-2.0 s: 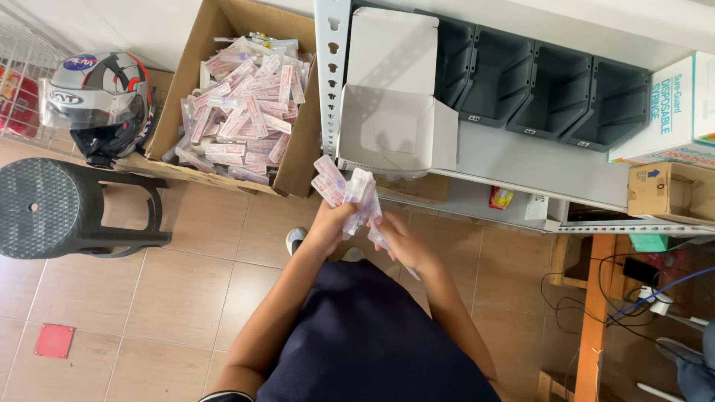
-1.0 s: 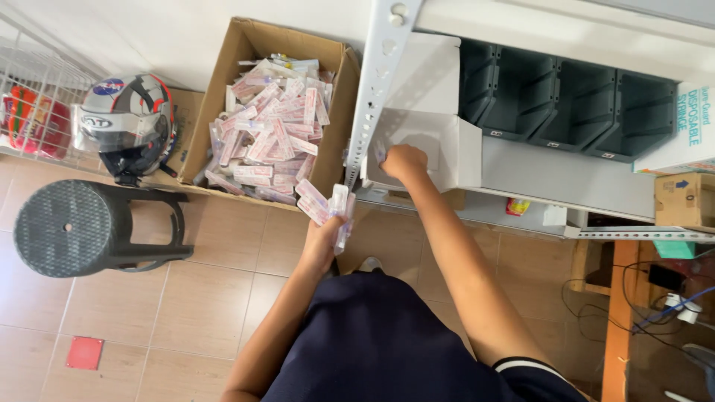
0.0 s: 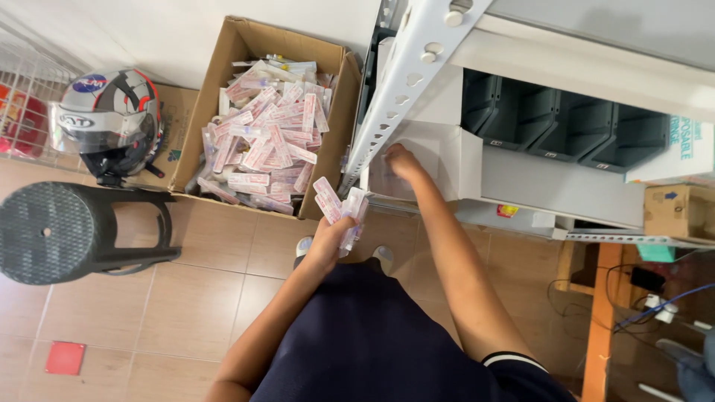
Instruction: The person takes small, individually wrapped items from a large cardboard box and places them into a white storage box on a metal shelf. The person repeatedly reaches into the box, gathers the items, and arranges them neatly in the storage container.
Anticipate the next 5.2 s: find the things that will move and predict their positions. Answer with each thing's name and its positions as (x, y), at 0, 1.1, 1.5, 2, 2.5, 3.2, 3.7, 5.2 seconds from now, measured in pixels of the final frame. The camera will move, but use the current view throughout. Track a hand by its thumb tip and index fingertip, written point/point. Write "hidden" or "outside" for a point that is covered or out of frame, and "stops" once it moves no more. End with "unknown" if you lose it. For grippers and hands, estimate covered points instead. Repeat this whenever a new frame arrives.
bunch of pink-and-white wrapped needles: (342, 209) (351, 214) (355, 208) (370, 202) (362, 203) (361, 201) (364, 198) (376, 199)
left hand: (353, 220)/(358, 211) (363, 227)/(366, 217) (368, 218)/(372, 211) (380, 209)/(386, 205) (381, 216)/(373, 200) (382, 216)/(371, 199) (389, 217)/(377, 192) (384, 202)/(381, 195)
right hand: (386, 157)/(388, 151) (383, 174)/(394, 152) (387, 180)/(387, 176) (398, 227)/(395, 219) (385, 178)/(397, 175) (386, 174)/(398, 158) (392, 182)/(396, 183) (394, 178)/(402, 166)

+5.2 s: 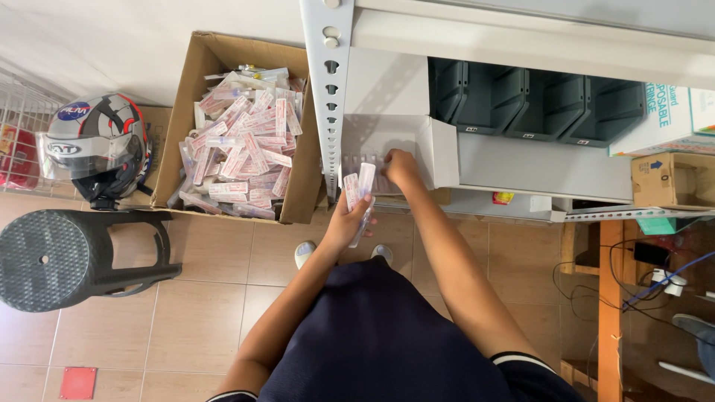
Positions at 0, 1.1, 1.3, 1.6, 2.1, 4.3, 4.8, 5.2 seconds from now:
bunch of pink-and-white wrapped needles: (360, 194) (347, 210) (349, 212) (349, 211) (344, 212) (404, 153) (393, 150) (385, 138)
left hand: (368, 196)/(365, 190) (344, 192)/(358, 197) (343, 196)/(357, 199) (346, 196)/(358, 198) (341, 197)/(353, 199) (403, 146)/(401, 144) (393, 150)/(387, 147) (384, 135)/(375, 140)
right hand: (381, 173)/(388, 160) (384, 158)/(392, 153) (383, 167)/(393, 161) (385, 169)/(394, 166) (377, 161)/(386, 158) unknown

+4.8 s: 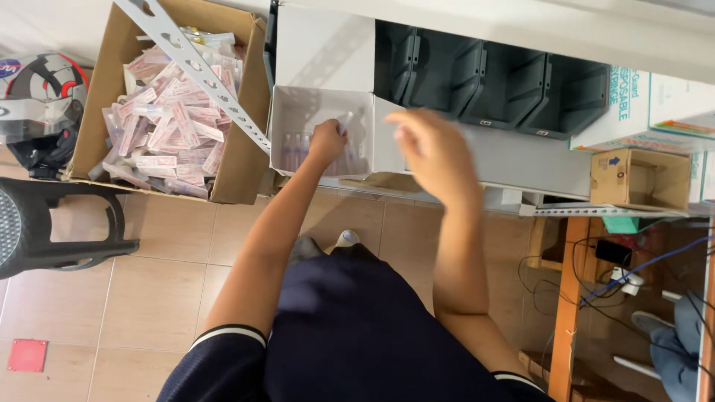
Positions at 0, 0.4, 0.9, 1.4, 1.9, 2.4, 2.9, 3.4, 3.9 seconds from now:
bunch of pink-and-white wrapped needles: (345, 136) (337, 123) (330, 136) (340, 139) hidden hidden hidden hidden hidden
left hand: (345, 136)/(339, 132) (335, 120)/(328, 125) (323, 127)/(330, 131) (342, 151)/(329, 135) (315, 183)/(310, 168) (249, 197)/(244, 190) (156, 185)/(139, 169) (157, 175)/(149, 157) (127, 169)/(134, 155)
right hand: (398, 129)/(389, 119) (357, 142)/(354, 141) (359, 148)/(357, 135) (334, 132)/(344, 133) (363, 140)/(367, 132) (362, 142)/(367, 133) (195, 197)/(211, 189) (184, 175)/(183, 162) (176, 167)/(175, 158)

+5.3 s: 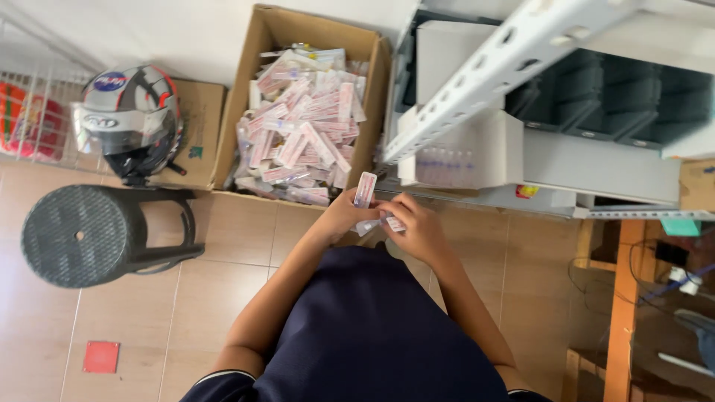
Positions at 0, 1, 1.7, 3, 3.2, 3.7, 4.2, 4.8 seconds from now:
small bunch of wrapped needles: (364, 194) (432, 203) (433, 203) (468, 219) (461, 205) (441, 198) (488, 163) hidden
wrapped needle packet: (393, 221) hidden (481, 152) (513, 164) hidden hidden hidden hidden
wrapped needle packet: hidden hidden hidden (470, 182) (490, 165) (464, 164) hidden hidden
left hand: (381, 214)/(379, 205) (442, 206)/(433, 198) (432, 197)/(435, 194) (464, 218)/(486, 201) (466, 215)/(472, 188) (444, 202)/(447, 185) (476, 169)/(499, 148) (436, 189)/(445, 184)
right hand: (383, 222)/(380, 206) (470, 166)/(468, 159) (476, 139)/(474, 139) (468, 184)/(468, 180) (478, 163)/(485, 151) (469, 158)/(468, 156) (477, 171)/(477, 163) (456, 166)/(463, 160)

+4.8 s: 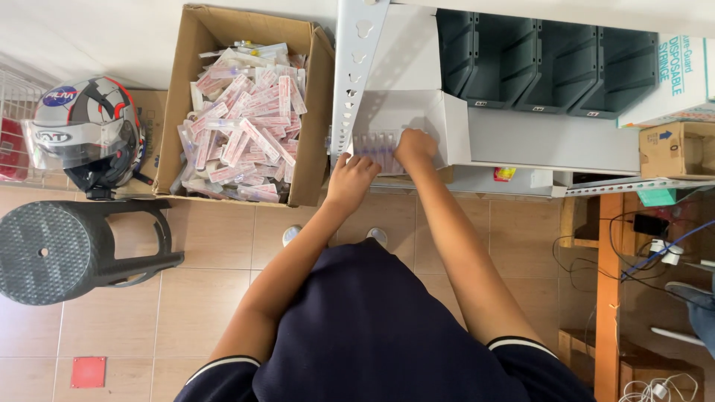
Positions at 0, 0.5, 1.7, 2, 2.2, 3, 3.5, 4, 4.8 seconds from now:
few pink-and-white wrapped needles: hidden hidden hidden (238, 189) (233, 184) (157, 218) (164, 216) (159, 195) (323, 182)
wrapped needle packet: hidden hidden hidden hidden hidden hidden hidden (178, 181) (376, 159)
left hand: (366, 175)/(373, 170) (357, 172)/(362, 170) (238, 210)/(236, 205) (197, 220)/(197, 213) (201, 214)/(203, 210) (155, 210)/(155, 207) (164, 207)/(163, 204) (168, 189)/(171, 184) (335, 181)/(341, 174)
right hand: (398, 152)/(405, 144) (399, 155)/(407, 150) (260, 197)/(262, 188) (249, 193)/(256, 182) (237, 190)/(248, 182) (196, 196)/(219, 181) (187, 205)/(197, 193) (181, 185)/(182, 170) (371, 166)/(377, 161)

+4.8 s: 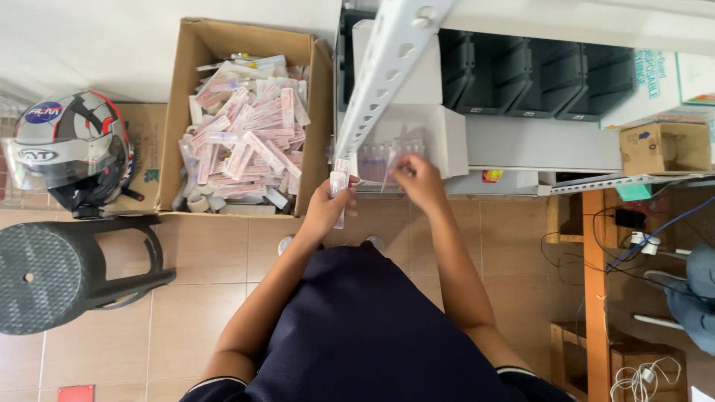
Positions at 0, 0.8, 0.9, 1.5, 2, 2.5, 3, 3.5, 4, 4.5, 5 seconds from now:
few pink-and-white wrapped needles: (338, 192) (366, 201) (367, 201) (361, 205) (374, 199) (369, 180) (352, 204) (371, 191) (391, 162) (377, 155) (374, 161)
wrapped needle packet: (390, 168) (406, 154) (401, 155) (389, 149) hidden hidden hidden hidden hidden hidden hidden
wrapped needle packet: hidden hidden hidden hidden (391, 183) (403, 170) (377, 159) hidden hidden hidden hidden
left hand: (351, 191)/(356, 183) (374, 188)/(376, 186) (375, 190)/(376, 187) (368, 192)/(373, 195) (385, 175)/(384, 183) (379, 176)/(379, 166) (353, 184)/(358, 185) (374, 183)/(366, 173) (400, 176)/(387, 154) (372, 200)/(372, 178) (369, 206)/(368, 176)
right hand: (385, 174)/(390, 169) (398, 137)/(390, 123) (396, 137)/(386, 123) (385, 158)/(391, 143) (397, 185)/(401, 181) (410, 173)/(404, 153) (382, 162)/(381, 154) (383, 159)/(389, 160) (393, 168)/(393, 157) (374, 156)/(383, 152) (370, 158)/(380, 151)

